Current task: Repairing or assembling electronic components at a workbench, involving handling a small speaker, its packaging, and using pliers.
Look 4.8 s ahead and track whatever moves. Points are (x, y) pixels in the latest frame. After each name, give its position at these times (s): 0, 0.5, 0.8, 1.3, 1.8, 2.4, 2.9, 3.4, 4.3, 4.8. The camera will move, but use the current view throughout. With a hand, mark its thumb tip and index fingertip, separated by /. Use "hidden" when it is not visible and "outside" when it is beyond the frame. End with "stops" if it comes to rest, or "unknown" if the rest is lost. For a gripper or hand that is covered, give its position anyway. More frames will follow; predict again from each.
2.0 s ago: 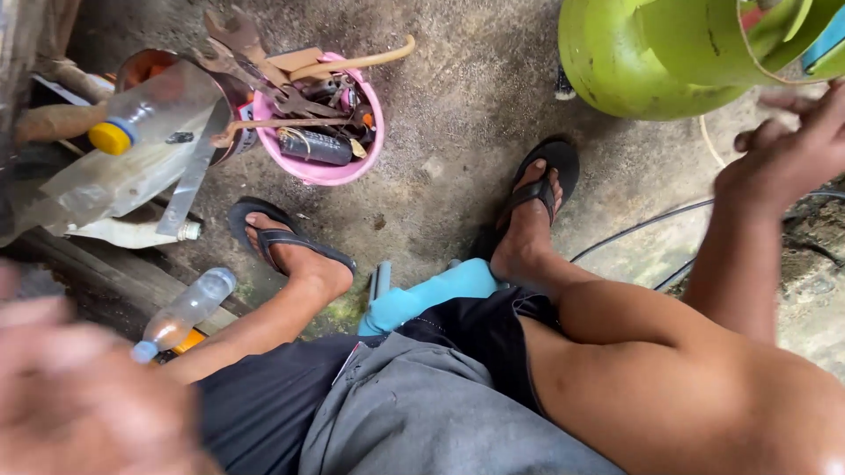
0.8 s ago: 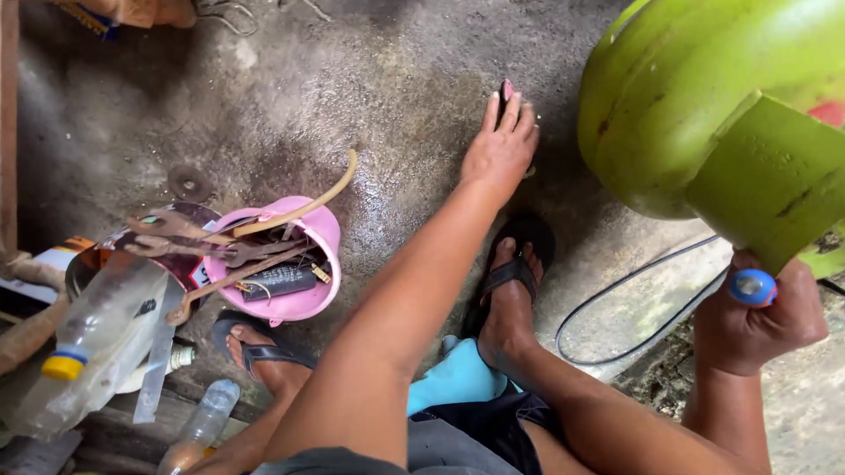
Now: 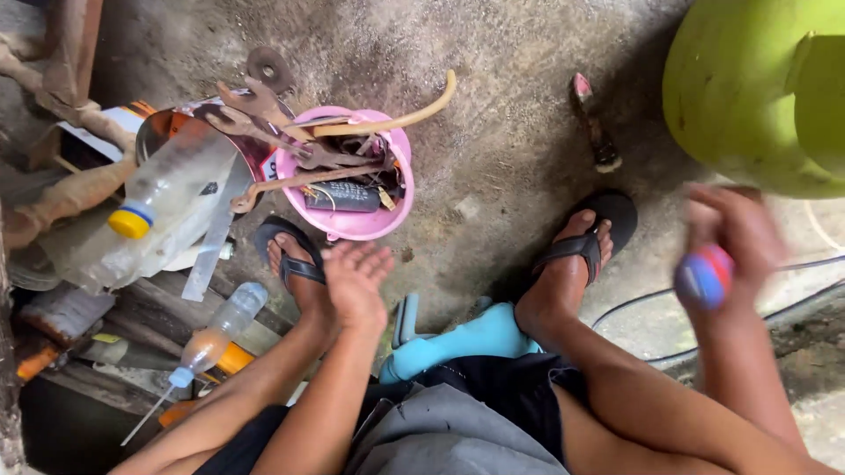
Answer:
pink plastic bucket: (345, 174) (355, 160) (372, 174) (367, 171) (383, 155) (399, 156) (428, 138) (424, 132) (386, 143) (395, 140)
red and blue screwdriver: (705, 276) (459, 118) (455, 106) (512, 110) (641, 211) (420, 109) (507, 110) (500, 174) (500, 222) (500, 222)
curved tan rubber hose: (393, 124) (407, 75) (432, 125) (453, 119) (603, 147) (609, 153) (615, 158) stops
black cylindrical capacitor: (342, 197) (342, 186) (345, 190) (340, 187) (348, 162) (392, 143) (460, 135) (457, 131) (423, 145) (429, 144)
large rusty open-end wrench: (275, 116) (305, 76) (364, 79) (355, 81) (399, 72) (457, 54) (478, 99) (490, 89) (462, 107) (431, 112)
large grey open-end wrench: (257, 133) (282, 85) (337, 83) (330, 81) (381, 61) (463, 71) (535, 80) (513, 94) hidden hidden
rusty ring spanner: (304, 179) (303, 143) (329, 140) (322, 137) (356, 106) (418, 45) (558, 83) (513, 128) (446, 165) (441, 164)
flat metal scraper blade: (323, 124) (348, 88) (399, 112) (388, 102) (416, 103) (460, 126) (497, 146) (498, 149) (469, 171) (471, 169)
left hand: (327, 252)/(356, 242) (342, 214)/(333, 202) (344, 220)/(335, 205) (339, 214)/(332, 198) (346, 184)/(345, 172) (378, 177)/(361, 178) (401, 138)/(387, 135) (391, 125)/(391, 90) (342, 135)/(341, 104) (356, 132)/(356, 98)
right hand: (696, 203)/(690, 195) (453, 133)/(457, 78) (455, 133)/(466, 71) (500, 142)/(526, 144) (604, 223)/(637, 223) (428, 129)/(410, 71) (519, 148)/(528, 113) (517, 194)/(532, 189) (493, 175)/(488, 121) (479, 173)/(458, 101)

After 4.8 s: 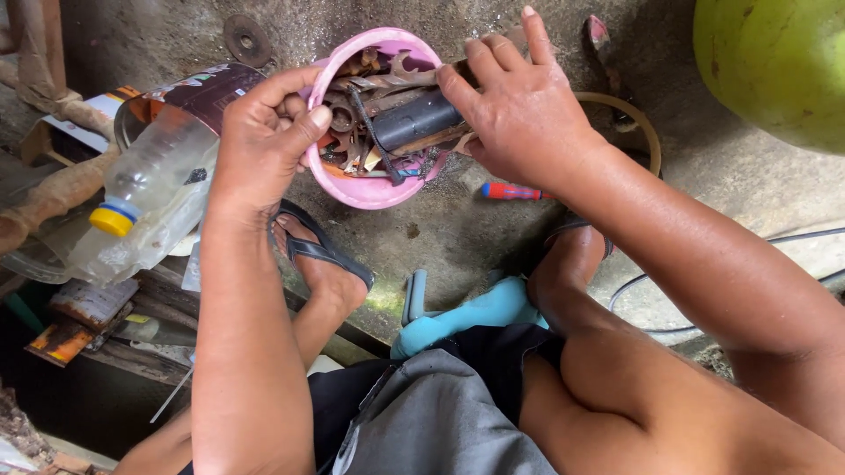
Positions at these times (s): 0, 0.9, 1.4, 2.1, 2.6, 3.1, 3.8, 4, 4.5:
pink plastic bucket: (378, 117) (379, 101) (386, 101) (374, 104) (373, 151) (345, 164) (358, 140) (359, 133) (357, 127)
black cylindrical capacitor: (416, 120) (431, 116) (435, 115) (443, 120) (407, 149) (377, 163) (402, 136) (403, 128) (400, 127)
large rusty open-end wrench: (416, 82) (489, 61) (489, 59) (484, 72) (471, 86) (454, 101) (523, 69) (528, 52) hidden
rusty ring spanner: (433, 140) (504, 117) (505, 118) (508, 120) (479, 146) (440, 169) (411, 161) (413, 153) (415, 147)
flat metal scraper blade: (465, 145) (462, 145) (468, 145) (463, 154) (444, 173) (418, 192) (431, 176) (434, 172) (442, 163)
left hand: (331, 114)/(327, 74) (334, 120)/(336, 84) (336, 120)/(335, 78) (352, 118)/(347, 76) (344, 132)/(337, 89) (331, 151)/(320, 101) (319, 132)/(318, 87) (311, 122)/(310, 84) (311, 113)/(307, 76)
right hand: (476, 147)/(444, 67) (343, 172)/(306, 146) (343, 170)/(320, 146) (366, 196)/(344, 168) unknown

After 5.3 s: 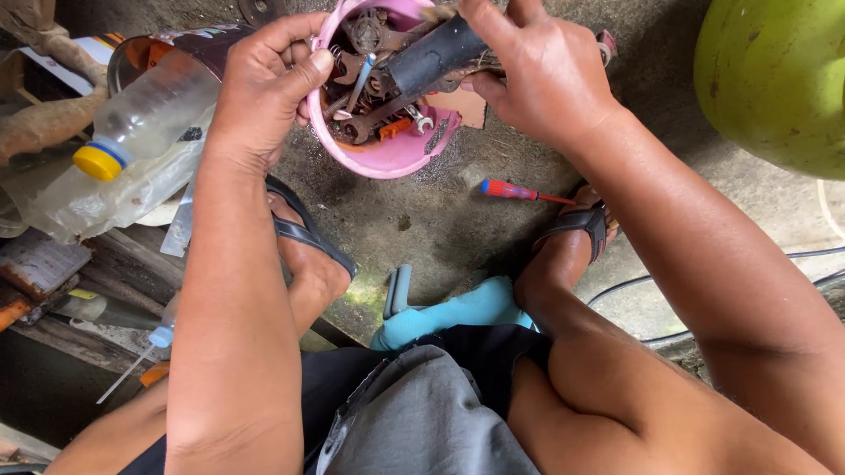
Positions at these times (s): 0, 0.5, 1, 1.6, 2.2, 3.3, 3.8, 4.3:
pink plastic bucket: (385, 86) (382, 85) (363, 87) (378, 91) (391, 86) (365, 160) (386, 169) (400, 132)
black cylindrical capacitor: (436, 54) (444, 40) outside stops
large rusty open-end wrench: hidden hidden (428, 30) (476, 33) stops
rusty ring spanner: (449, 82) (441, 83) (442, 96) (455, 134) (449, 135) (384, 215) (404, 228) (422, 191)
flat metal scraper blade: (459, 107) (460, 104) (447, 96) (450, 99) (454, 92) (393, 178) (415, 203) (435, 161)
small open-end wrench: (376, 115) (376, 113) (371, 111) (397, 101) (409, 95) hidden hidden hidden
left hand: (333, 59)/(334, 24) (329, 53)/(331, 17) (307, 54)/(303, 17) (330, 65)/(328, 24) (342, 55)/(345, 16) (326, 205)/(311, 199) (350, 220)/(334, 203) (360, 181)/(373, 194)
right hand: (469, 87)/outside (471, 90)/(484, 13) (502, 90)/(499, 80) (500, 128)/(506, 124) (490, 133)/(498, 99) (439, 220)/(430, 211) (464, 238)/(457, 230) (498, 201)/(478, 196)

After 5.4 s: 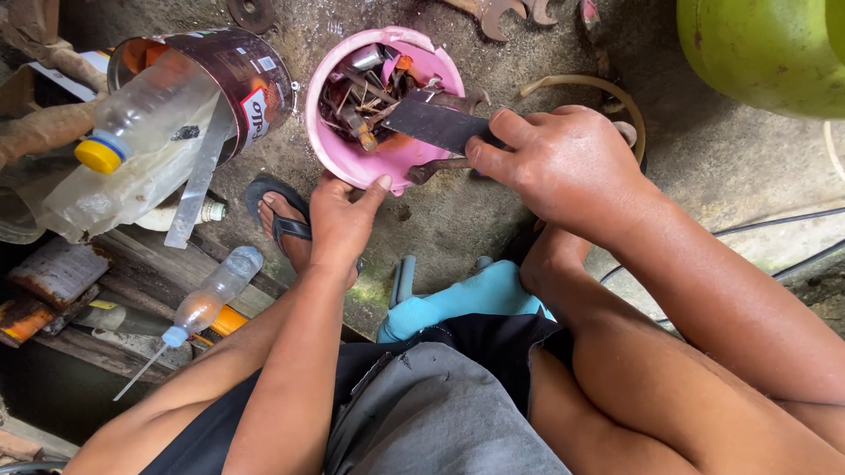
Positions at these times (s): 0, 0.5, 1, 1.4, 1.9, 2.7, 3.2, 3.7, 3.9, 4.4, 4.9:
pink plastic bucket: (384, 111) (381, 95) (381, 133) (386, 142) (363, 109) (348, 76) (359, 76) (344, 81) (352, 92) (402, 86) (384, 91)
rusty ring spanner: (446, 165) (459, 171) (468, 157) (601, 146) (439, 64) (473, 121) (470, 126) (469, 133) (468, 139) (478, 146) (496, 137)
flat metal scraper blade: (436, 125) (425, 154) (430, 141) (422, 154) (437, 85) (434, 67) (432, 71) (431, 80) (425, 88) (449, 98) (468, 81)
small open-end wrench: (449, 100) (441, 109) (433, 119) (426, 127) (404, 65) (376, 20) (385, 23) (369, 29) (368, 35) (452, 70) (430, 69)
left hand: (387, 184)/(374, 181) (312, 75)/(306, 60) (333, 155)/(317, 138) (336, 147)/(335, 109) (295, 135)/(280, 112) (312, 119)/(300, 112) (326, 120)/(303, 111) (301, 126)/(284, 113) (320, 146)/(301, 133) (387, 145)/(347, 82) (348, 140)/(301, 101)
right hand: (500, 146)/(477, 148) (496, 158)/(491, 151) (513, 148)/(484, 140) (501, 158)/(476, 154) (553, 93)/(513, 80) (512, 88)/(522, 93) (507, 97)/(518, 100) (495, 110)/(508, 112) (494, 115)/(509, 116) (510, 123)/(520, 119) (526, 110)/(541, 112)

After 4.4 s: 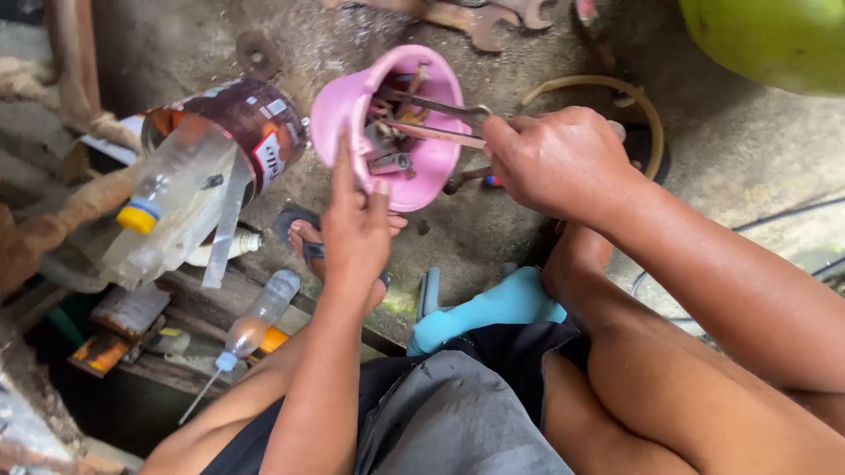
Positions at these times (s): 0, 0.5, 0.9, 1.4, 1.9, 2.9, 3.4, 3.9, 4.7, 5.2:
pink plastic bucket: (389, 128) (380, 127) (371, 132) (373, 138) (386, 141) (405, 163) (389, 180) (394, 163) (388, 162) (379, 164)
rusty ring spanner: (470, 175) (516, 158) (496, 167) (494, 168) (492, 168) (501, 205) (541, 229) (509, 220) (473, 247) (469, 276)
flat metal scraper blade: (436, 133) (451, 117) (444, 121) (448, 122) (450, 124) (459, 155) (440, 169) (445, 155) (415, 199) (408, 200)
small open-end wrench: (436, 106) (422, 100) (417, 106) (415, 103) (419, 95) (464, 127) (408, 132) (424, 121) (423, 127) (415, 122)
left hand: (382, 184)/(338, 132) (350, 180)/(306, 148) (338, 183)/(296, 153) (340, 190)/(314, 167) (350, 186)/(319, 128) (403, 202)/(386, 166) (363, 232)/(331, 200) (366, 214)/(339, 180) (361, 207)/(332, 168) (354, 211)/(325, 175)
right hand: (499, 149)/(509, 144) (512, 137)/(528, 136) (510, 143)/(523, 138) (513, 145)/(534, 146) (515, 147)/(526, 145) (511, 181)/(516, 169) (505, 196)/(502, 194) (511, 183)/(506, 163) (477, 195)/(465, 185) (463, 225)/(476, 222)

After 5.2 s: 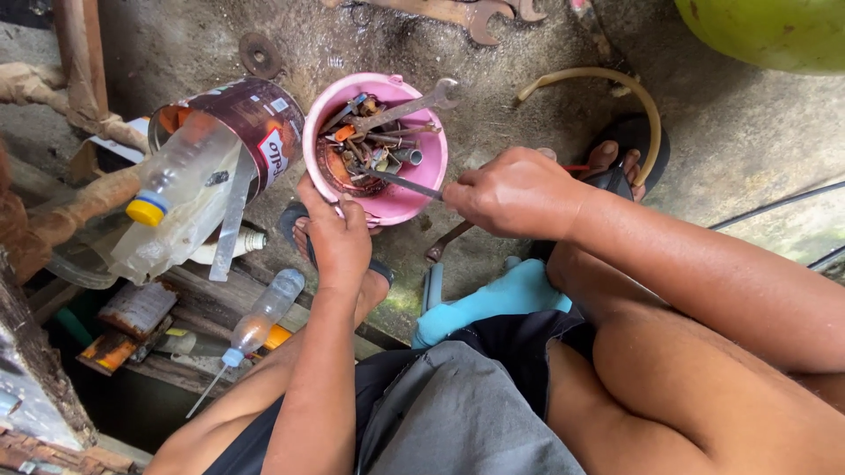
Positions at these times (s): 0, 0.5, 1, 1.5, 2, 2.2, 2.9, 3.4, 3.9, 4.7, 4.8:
rusty ring spanner: (456, 232) (443, 222) (439, 188) stops
flat metal scraper blade: (403, 183) (404, 184) (409, 171) (406, 177) (412, 190) (414, 185) (410, 200) (407, 213) (398, 213) (400, 202) (404, 202)
small open-end wrench: (409, 108) (401, 107) (404, 110) (402, 140) (453, 157) (400, 115) (409, 137) (416, 164) (417, 172) (390, 138) (382, 135)
left hand: (351, 197)/(322, 163) (350, 203)/(322, 170) (343, 207)/(311, 173) (347, 202)/(314, 167) (339, 207)/(308, 178) (342, 210)/(311, 181) (349, 213)/(322, 175) (344, 210)/(319, 174) (337, 205)/(310, 169) (339, 200)/(311, 163) (342, 201)/(314, 163)
right hand: (458, 206)/(471, 203) (456, 196)/(467, 193) (462, 138)/(477, 81) (445, 166)/(440, 157) (464, 165)/(468, 166) (475, 143)/(492, 153) (455, 154)/(458, 151) (462, 182)/(457, 180) (472, 184)/(467, 188) (447, 145)/(444, 149) (432, 150)/(424, 142)

